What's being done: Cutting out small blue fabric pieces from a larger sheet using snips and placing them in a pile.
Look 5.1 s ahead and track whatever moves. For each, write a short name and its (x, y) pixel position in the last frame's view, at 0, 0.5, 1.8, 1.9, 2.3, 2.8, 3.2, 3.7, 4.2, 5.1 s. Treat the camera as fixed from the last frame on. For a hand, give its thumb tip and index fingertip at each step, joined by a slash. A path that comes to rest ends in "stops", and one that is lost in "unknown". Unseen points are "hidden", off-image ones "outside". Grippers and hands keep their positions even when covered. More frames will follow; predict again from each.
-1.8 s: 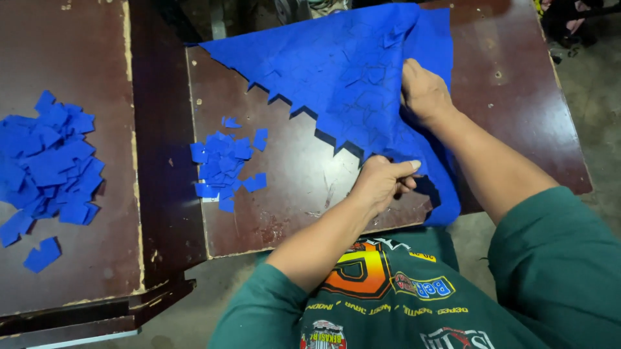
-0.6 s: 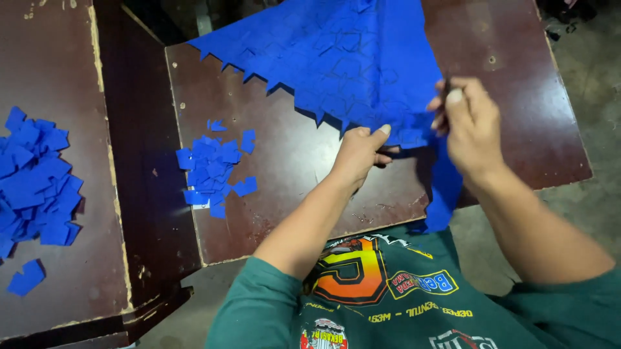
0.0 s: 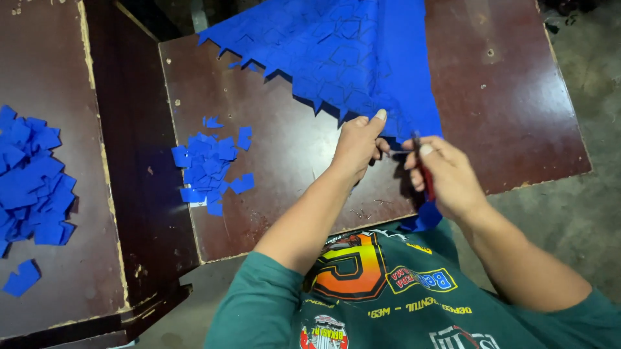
large blue fabric sheet: (349, 56) (352, 50) (380, 43) (380, 43) (380, 44) (380, 45) (379, 45) (375, 44) (375, 47) (377, 54)
red-handled snips: (423, 167) (403, 173) (421, 143) (422, 144) (422, 142) (422, 141) (422, 141) (420, 145) (414, 164) (416, 150)
left hand: (382, 113)/(380, 125) (390, 113)/(385, 128) (422, 104)/(414, 117) (423, 104)/(415, 117) (423, 104)/(415, 118) (422, 105)/(415, 120) (420, 107)/(412, 122) (419, 109)/(411, 122) (408, 110)/(404, 119) (406, 113)/(402, 120)
right hand: (423, 148)/(406, 144) (404, 155)/(388, 153) (429, 132)/(412, 132) (429, 131)/(412, 131) (427, 128)/(412, 128) (425, 128)/(411, 128) (425, 128)/(410, 131) (425, 132)/(409, 132) (417, 144)/(400, 147) (420, 136)/(404, 140)

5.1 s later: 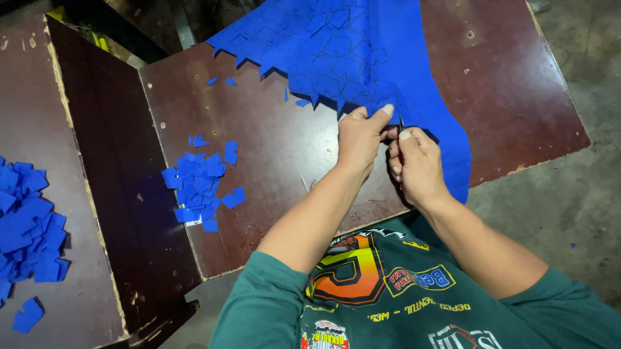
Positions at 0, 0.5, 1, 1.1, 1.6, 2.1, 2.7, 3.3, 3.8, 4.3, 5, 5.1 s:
large blue fabric sheet: (351, 52) (352, 54) (351, 53) (350, 53) (352, 55) (352, 57) (353, 58) (354, 56) (354, 56) (354, 55) (353, 49) (364, 45)
red-handled snips: (402, 145) (401, 147) (401, 145) (401, 154) (399, 147) (401, 144) (400, 143) (400, 141) (397, 139) (397, 138) (404, 101) (396, 106)
left hand: (389, 109)/(386, 116) (390, 108)/(385, 118) (389, 108)/(384, 118) (386, 107)/(381, 117) (386, 111)/(382, 117) (385, 113)/(382, 119) (385, 113)/(383, 120) (387, 111)/(386, 120) (384, 111)/(385, 121) (386, 109)/(385, 119) (369, 118)/(369, 123) (359, 115)/(359, 119)
right hand: (403, 132)/(389, 137) (403, 133)/(389, 138) (403, 134)/(388, 137) (403, 135)/(387, 138) (399, 134)/(385, 144) (398, 128)/(388, 150) (399, 129)/(391, 151) (398, 129)/(388, 151) (395, 127)/(384, 150) (395, 124)/(384, 148) (409, 89)/(395, 89) (400, 97)/(389, 97)

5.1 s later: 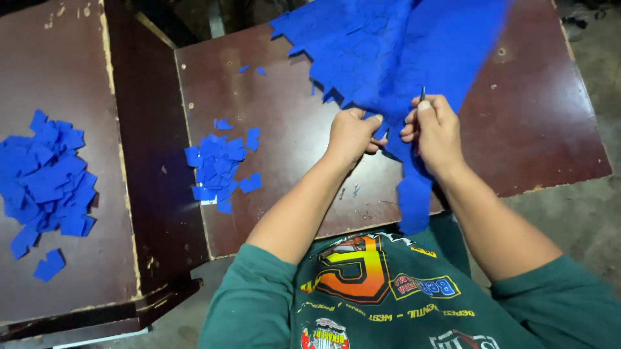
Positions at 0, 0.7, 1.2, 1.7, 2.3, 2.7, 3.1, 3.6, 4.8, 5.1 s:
large blue fabric sheet: (396, 50) (427, 65) (419, 62) (418, 64) (416, 62) (416, 63) (415, 62) (415, 62) (407, 63) (407, 64)
red-handled snips: (420, 113) (392, 160) (390, 158) (382, 153) (380, 150) (379, 150) (378, 148) (378, 147) (373, 144) (372, 145)
left hand: (382, 118)/(381, 122) (363, 115)/(367, 117) (363, 116)/(366, 117) (360, 118)/(363, 117) (362, 126)/(363, 119) (362, 125)/(362, 119) (363, 127)/(363, 121) (354, 120)/(358, 121) stops
right hand: (425, 104)/(414, 104) (380, 138)/(372, 143) (380, 136)/(373, 144) (372, 133)/(369, 148) (374, 135)/(367, 144) (373, 135)/(366, 144) (372, 134)/(365, 143) (372, 133)/(364, 141) (366, 128)/(363, 140) (366, 129)/(361, 140)

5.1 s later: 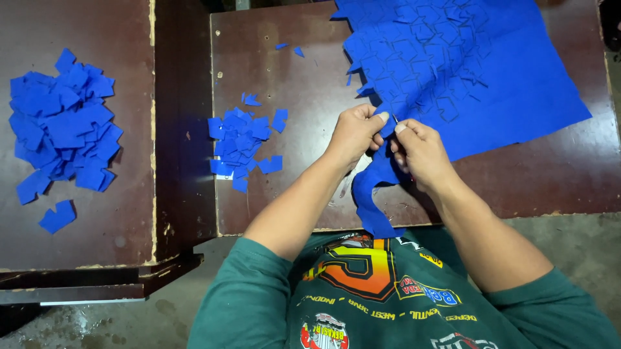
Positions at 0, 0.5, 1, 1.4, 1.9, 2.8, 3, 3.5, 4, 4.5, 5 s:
large blue fabric sheet: (453, 68) (452, 68) (453, 69) (453, 68) (453, 68) (468, 81) (467, 98) (479, 109) (512, 116) (495, 117) (488, 118)
red-handled snips: (402, 144) (401, 145) (401, 143) (402, 143) (401, 143) (442, 107) (434, 145) (436, 102) (452, 102) (411, 126) (400, 142)
left hand: (384, 116)/(385, 121) (384, 116)/(386, 122) (386, 118)/(386, 123) (385, 118)/(386, 123) (385, 120)/(387, 123) (383, 123)/(387, 119) (381, 112)/(384, 109) (389, 126)/(386, 127) (389, 99)/(388, 98) (382, 100)/(386, 95) (374, 97)/(376, 100)
right hand: (398, 127)/(391, 138) (396, 124)/(390, 141) (397, 124)/(390, 132) (398, 124)/(391, 133) (397, 124)/(391, 134) (449, 97)/(442, 97) (447, 128)/(435, 126) (443, 87)/(434, 85) (466, 90)/(458, 83) (408, 105)/(397, 105) (392, 121)/(386, 131)

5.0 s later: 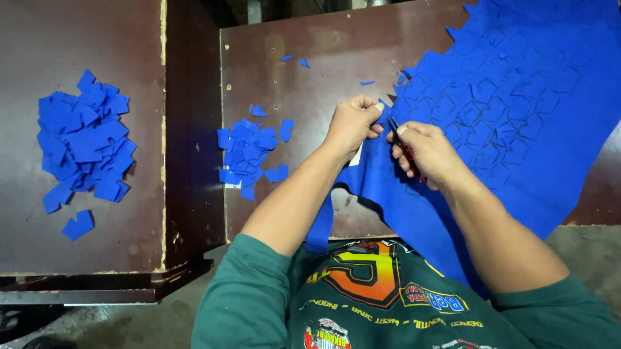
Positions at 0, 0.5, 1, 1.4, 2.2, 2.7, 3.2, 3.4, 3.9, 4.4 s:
large blue fabric sheet: (497, 126) (491, 127) (489, 126) (485, 125) stops
red-handled snips: (406, 150) (398, 154) (397, 152) (393, 149) stops
left hand: (380, 106)/(382, 108) (378, 110)/(378, 111) (372, 122)/(372, 117) (372, 125)/(372, 120) (374, 127)/(373, 120) (375, 128)/(375, 120) (372, 121)/(372, 120) (371, 121)/(372, 120) (371, 122)/(372, 123) (372, 126)/(374, 126)

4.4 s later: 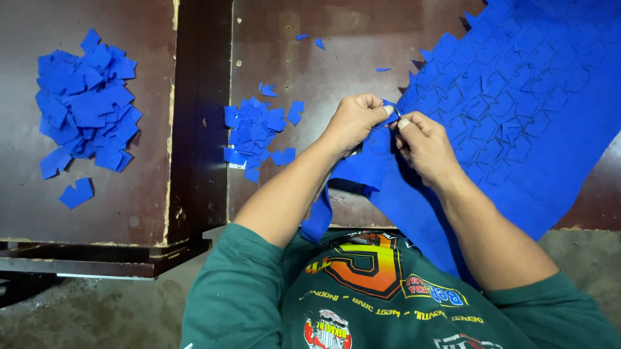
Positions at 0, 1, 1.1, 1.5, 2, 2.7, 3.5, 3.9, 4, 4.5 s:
large blue fabric sheet: (503, 118) (504, 121) (505, 120) (518, 116) (515, 119) (504, 112) stops
red-handled snips: (405, 137) (406, 133) (406, 133) (421, 132) (436, 127) (417, 144) (414, 137) stops
left hand: (385, 114)/(387, 115) (379, 113)/(380, 112) (376, 107)/(376, 104) (396, 95)/(405, 82) (418, 118)/(414, 118) (398, 102)/(398, 99) (397, 100)/(396, 101) (397, 103)/(397, 103) stops
right hand: (402, 122)/(393, 127) (404, 120)/(394, 124) (405, 119)/(394, 123) (427, 112)/(412, 111) (427, 110)/(434, 109) (417, 126)/(403, 120) (413, 122)/(401, 127) stops

